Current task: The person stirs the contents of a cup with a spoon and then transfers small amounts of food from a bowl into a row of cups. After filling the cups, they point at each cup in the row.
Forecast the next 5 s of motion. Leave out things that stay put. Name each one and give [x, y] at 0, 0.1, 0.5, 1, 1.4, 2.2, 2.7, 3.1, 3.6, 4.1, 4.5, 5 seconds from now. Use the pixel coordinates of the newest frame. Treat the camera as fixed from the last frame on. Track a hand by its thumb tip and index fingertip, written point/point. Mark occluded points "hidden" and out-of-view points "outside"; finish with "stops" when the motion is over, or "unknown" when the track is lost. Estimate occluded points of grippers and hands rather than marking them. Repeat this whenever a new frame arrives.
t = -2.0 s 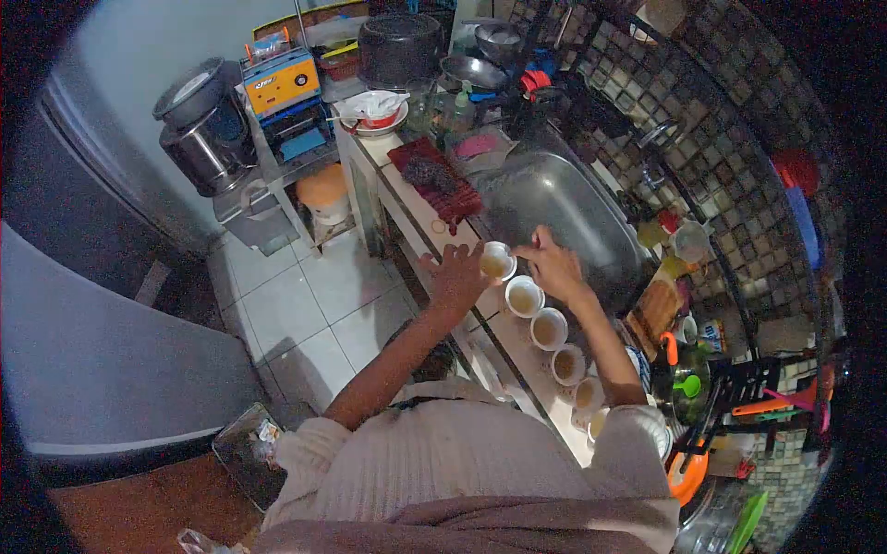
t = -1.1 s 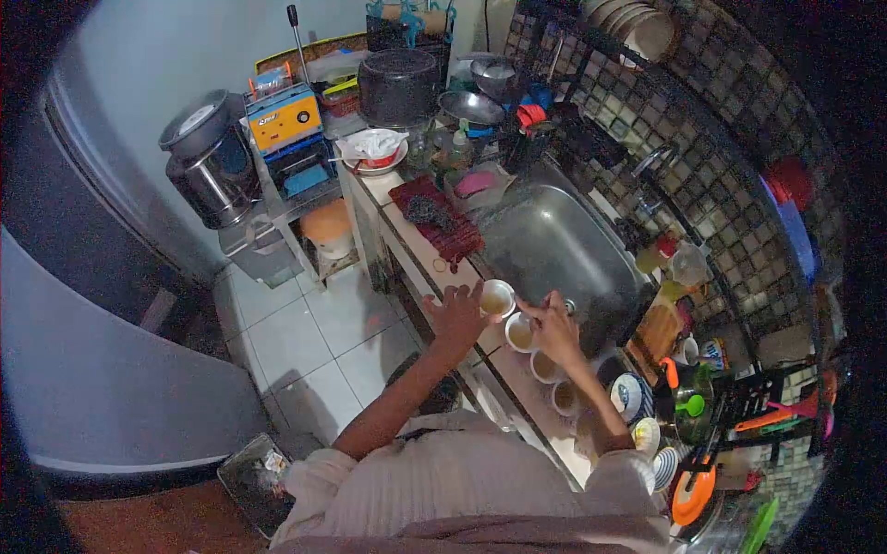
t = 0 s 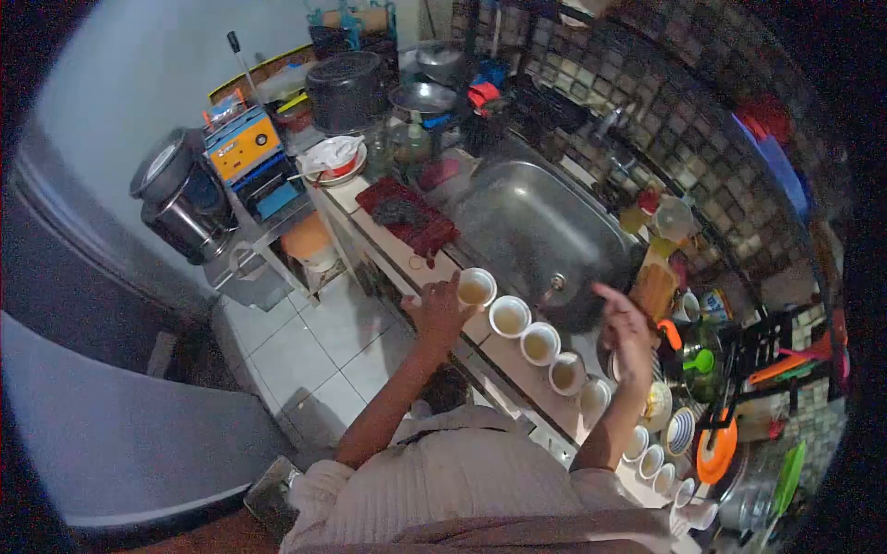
left hand: [478, 310]/[454, 274] [478, 309]/[454, 271] [472, 314]/[445, 279] [443, 425]/[435, 418] [429, 436]/[421, 432] [426, 408]/[420, 397] [423, 415]/[419, 404] [420, 420]/[416, 410] [427, 434]/[423, 423] [422, 455]/[418, 443] [431, 452]/[425, 441] [430, 448]/[422, 437]
right hand: [608, 316]/[600, 291] [658, 331]/[657, 307] [747, 435]/[766, 424] [648, 416]/[645, 406] [652, 422]/[644, 412] [640, 420]/[644, 400] [612, 433]/[626, 406] [613, 436]/[629, 410] [613, 441]/[630, 414] [612, 450]/[620, 423] [613, 444]/[625, 416] [611, 442]/[622, 415]

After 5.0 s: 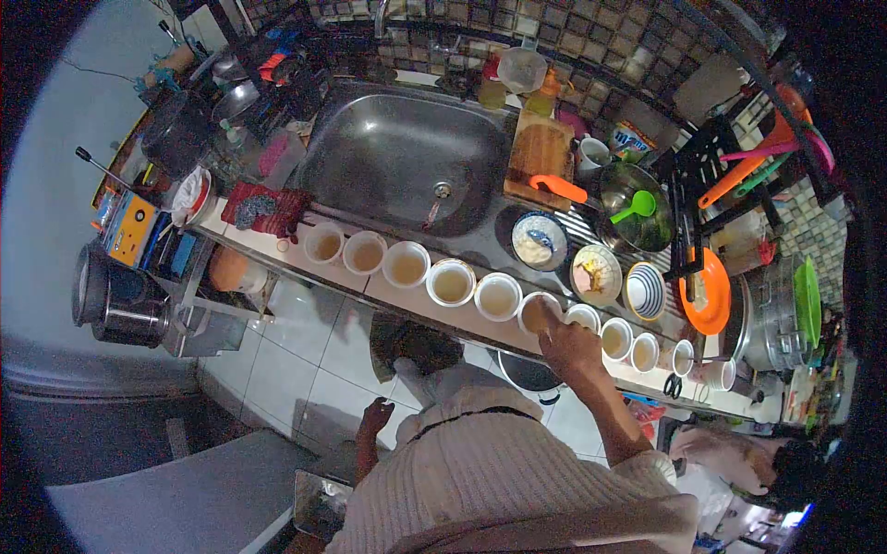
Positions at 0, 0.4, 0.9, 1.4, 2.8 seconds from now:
left hand: [395, 406]/[384, 398] [395, 406]/[386, 397] [397, 408]/[387, 400] [404, 416]/[398, 415] [431, 432]/[430, 434]
right hand: [545, 337]/[545, 301] [537, 344]/[534, 307] [536, 345]/[537, 334] [619, 282]/[612, 269] [621, 298]/[603, 289]

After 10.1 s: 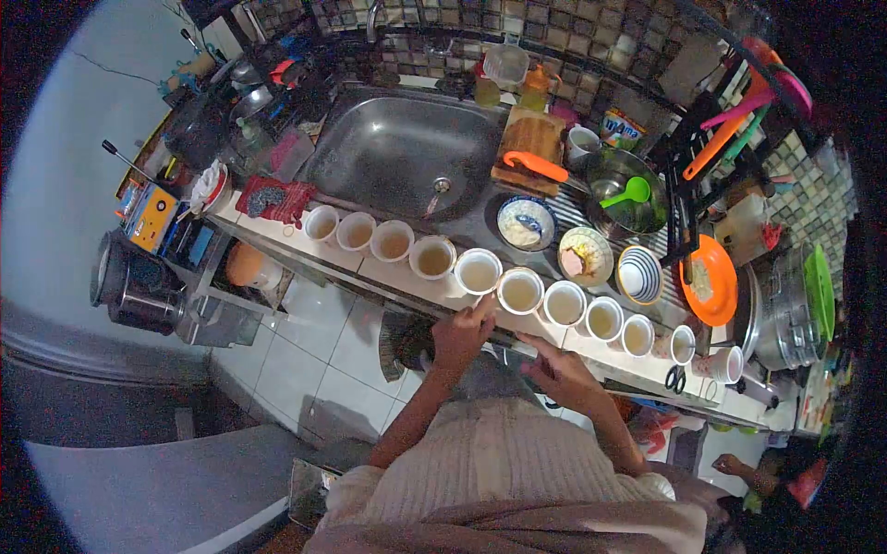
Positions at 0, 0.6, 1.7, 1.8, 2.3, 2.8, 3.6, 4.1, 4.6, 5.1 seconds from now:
left hand: [492, 317]/[485, 298] [484, 324]/[476, 312] [438, 326]/[432, 310] [425, 331]/[418, 314] [414, 346]/[404, 329] [416, 338]/[402, 320] [426, 339]/[412, 324] [427, 341]/[412, 328] [434, 342]/[419, 326] [435, 340]/[420, 325]
right hand: [526, 370]/[523, 334] [522, 369]/[519, 331] [489, 327]/[482, 286] [484, 320]/[479, 277] [486, 319]/[471, 280] [499, 316]/[479, 284] [491, 296]/[477, 275] [496, 294]/[484, 284] [504, 296]/[486, 285] [508, 291]/[491, 273]

